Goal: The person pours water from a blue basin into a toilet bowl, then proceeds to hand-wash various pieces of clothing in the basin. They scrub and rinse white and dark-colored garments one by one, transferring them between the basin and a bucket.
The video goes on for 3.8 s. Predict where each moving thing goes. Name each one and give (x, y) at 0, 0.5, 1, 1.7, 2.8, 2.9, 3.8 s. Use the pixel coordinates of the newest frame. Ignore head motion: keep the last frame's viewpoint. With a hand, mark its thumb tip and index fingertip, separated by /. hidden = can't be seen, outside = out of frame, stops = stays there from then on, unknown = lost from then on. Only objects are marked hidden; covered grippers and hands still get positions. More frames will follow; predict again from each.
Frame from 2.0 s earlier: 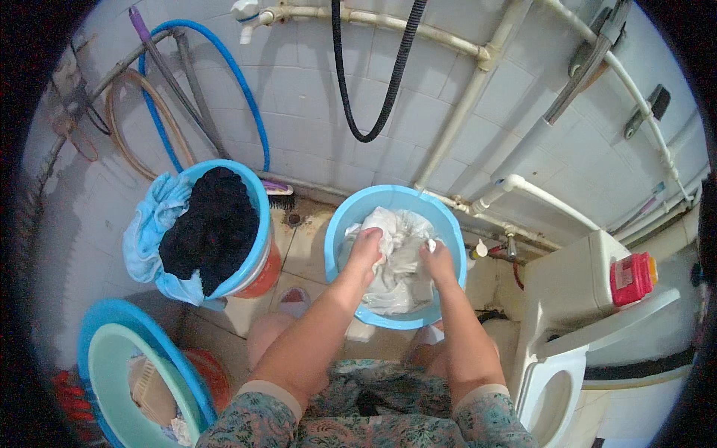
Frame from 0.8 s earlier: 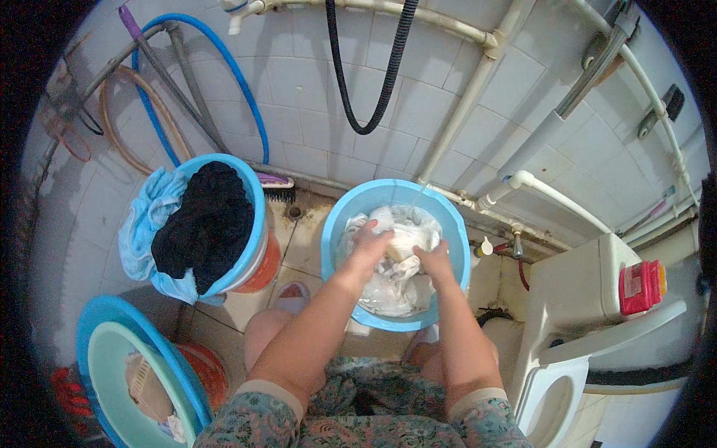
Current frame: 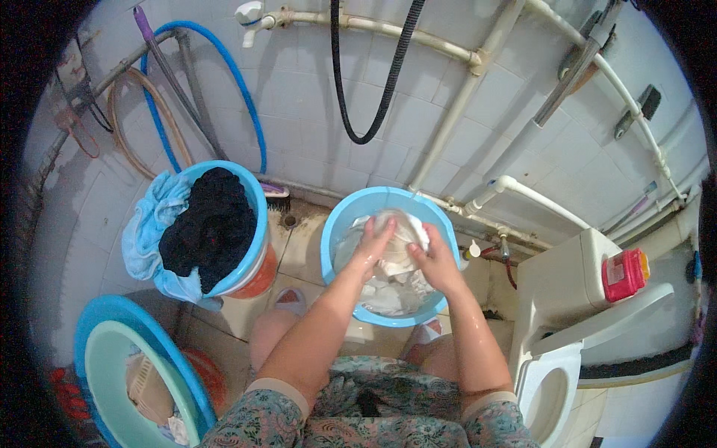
small white garment: (400, 241) (393, 244) (381, 251) (408, 232) (412, 226) (395, 229) (414, 229)
left hand: (390, 220)/(387, 222) (387, 222)/(396, 223) (377, 228)/(371, 220) (392, 216)/(399, 209) (385, 208)/(407, 211) (378, 206)/(393, 206) (416, 240)/(414, 220)
right hand: (412, 246)/(418, 229) (401, 234)/(410, 237) (397, 284)/(401, 270) (427, 232)/(428, 211) (416, 227)/(433, 202) (401, 232)/(414, 204) (418, 216)/(415, 203)

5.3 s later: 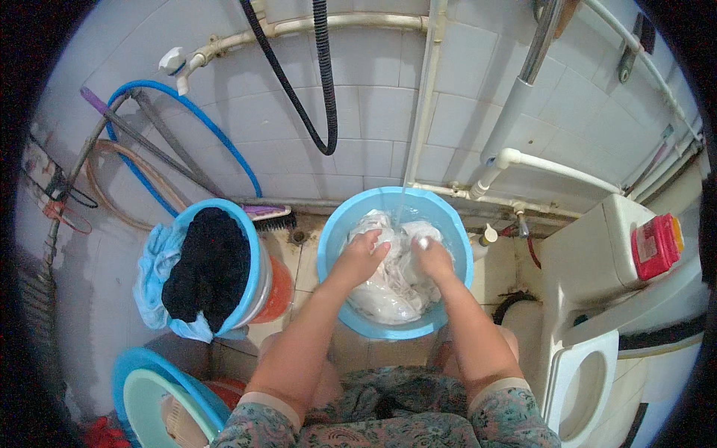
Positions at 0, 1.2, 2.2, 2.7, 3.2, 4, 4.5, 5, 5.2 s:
small white garment: (398, 249) (403, 240) (404, 251) (400, 252) (407, 246) (424, 246) (409, 258) (411, 251) (399, 262)
left hand: (386, 247)/(376, 230) (378, 219)/(388, 215) (385, 219)/(394, 220) (415, 249)/(410, 251) (387, 236)/(378, 232) (394, 229)/(390, 226) (392, 225)/(406, 230) (380, 224)/(401, 234) (375, 223)/(407, 230)
right hand: (414, 243)/(421, 243) (422, 228)/(423, 217) (430, 230)/(421, 229) (419, 240)/(406, 239) (436, 228)/(429, 227) (442, 229)/(438, 232) (434, 230)/(422, 228) (437, 225)/(432, 224) (414, 242)/(415, 234)

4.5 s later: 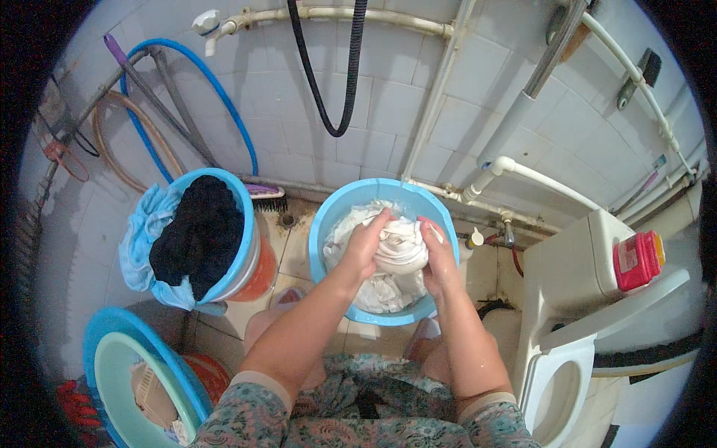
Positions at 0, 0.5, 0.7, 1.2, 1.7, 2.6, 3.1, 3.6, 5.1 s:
small white garment: (400, 246) (409, 239) (402, 248) (409, 257) (408, 261) (410, 255) (413, 250) (394, 251) (396, 257)
left hand: (387, 212)/(399, 219) (376, 211)/(394, 223) (372, 207)/(401, 218) (382, 220)/(393, 220) (379, 216)/(392, 223) (407, 286)/(390, 218) (396, 276)/(392, 222) (386, 265)/(396, 255) (389, 264)/(380, 238)
right hand: (428, 221)/(415, 219) (431, 216)/(426, 216) (409, 227)/(410, 220) (415, 232)/(418, 224) (414, 238)/(405, 232) (404, 232)/(400, 222) (417, 221)/(421, 215) (408, 277)/(417, 217) (403, 251)/(406, 219)

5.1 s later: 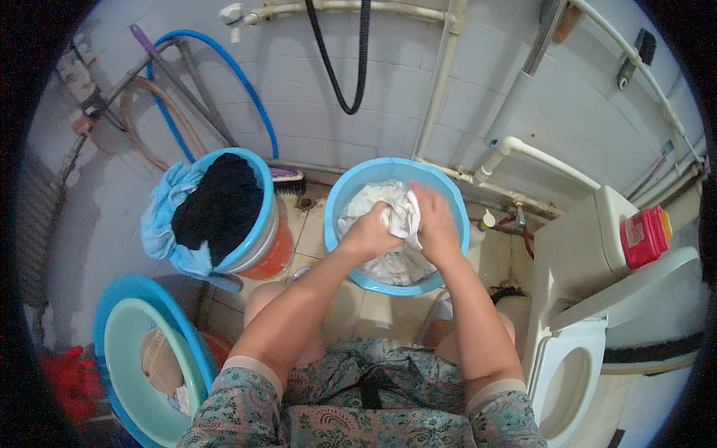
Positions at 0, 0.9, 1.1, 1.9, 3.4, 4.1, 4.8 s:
small white garment: (403, 218) (160, 398) stops
off-white underwear with waistband: hidden hidden hidden (420, 226) (371, 206) (410, 222) (403, 220)
left hand: (399, 234)/(391, 210) (141, 352)/(110, 330) (261, 306)/(249, 275) (403, 225)/(403, 223) (343, 188)/(341, 164) (342, 187)/(335, 174) (379, 218)/(378, 199)
right hand: (413, 221)/(415, 190) (385, 221)/(386, 206) (423, 206)/(425, 198) (450, 226)/(450, 216) (421, 235)/(422, 220) (514, 200)/(503, 193) (420, 232)/(428, 210)

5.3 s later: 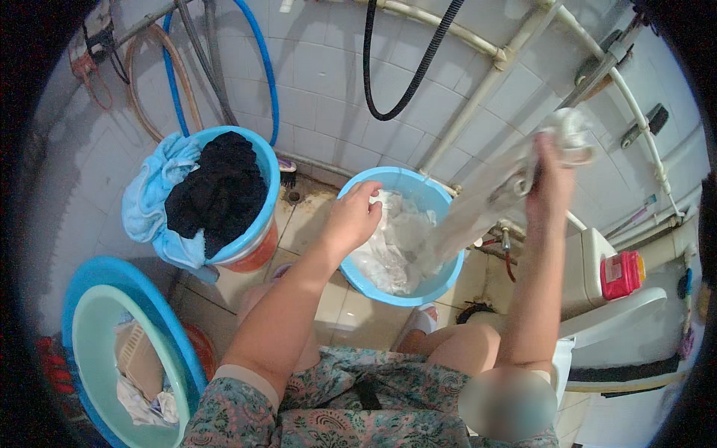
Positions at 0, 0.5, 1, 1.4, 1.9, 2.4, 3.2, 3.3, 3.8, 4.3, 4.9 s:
off-white underwear with waistband: (510, 185) (410, 241) (437, 229) (459, 226) (430, 239) (422, 243) (404, 226) (405, 226) (413, 242) (399, 256) (390, 240)
left hand: (378, 204)/(377, 187) (380, 210)/(380, 204) (385, 245)/(388, 215) (431, 245)/(404, 195) (400, 225)/(384, 209) (368, 235)/(364, 215) (336, 172)/(341, 162) (345, 171)/(349, 165) (408, 238)/(410, 223) (402, 201)/(405, 217) (359, 220)/(359, 200)
right hand: (542, 137)/(546, 129) (407, 275)/(410, 252) (469, 209)/(463, 193) (495, 223)/(494, 199) (470, 239)/(454, 215) (471, 236)/(465, 215) (472, 232)/(473, 232) (471, 232)/(473, 233) (432, 238)/(430, 221) (387, 254)/(390, 227) (399, 280)/(399, 264)

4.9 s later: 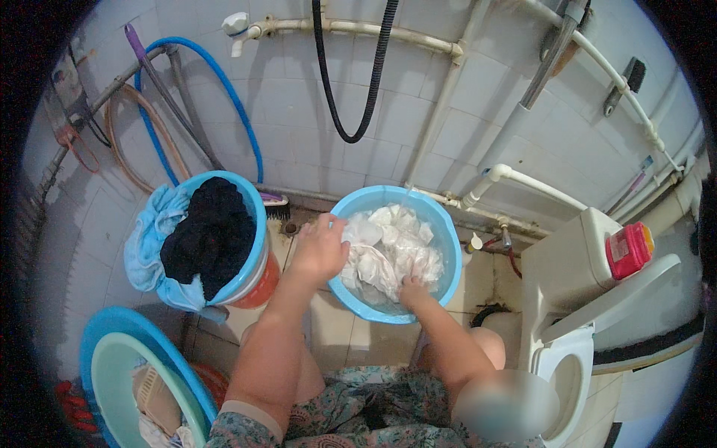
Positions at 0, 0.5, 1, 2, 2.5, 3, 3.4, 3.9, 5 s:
off-white underwear with waistband: (387, 258) (407, 250) (356, 256) (404, 261) (399, 235) (418, 245) (408, 258) (409, 256) outside
left hand: (345, 245)/(342, 225) (367, 227)/(363, 216) (354, 228)/(378, 215) (384, 256)/(382, 226) (382, 226)/(373, 200) (405, 259)/(394, 221) (392, 223)/(404, 229) (399, 234)/(399, 238) (143, 339)/(132, 322)
right hand: (401, 295)/(400, 279) (416, 260)/(415, 231) (350, 270)/(367, 229) (421, 254)/(414, 240) (412, 253)/(412, 234) (433, 222)/(417, 219) (421, 235)/(417, 233) (417, 235)/(410, 233) (411, 230)/(408, 231)

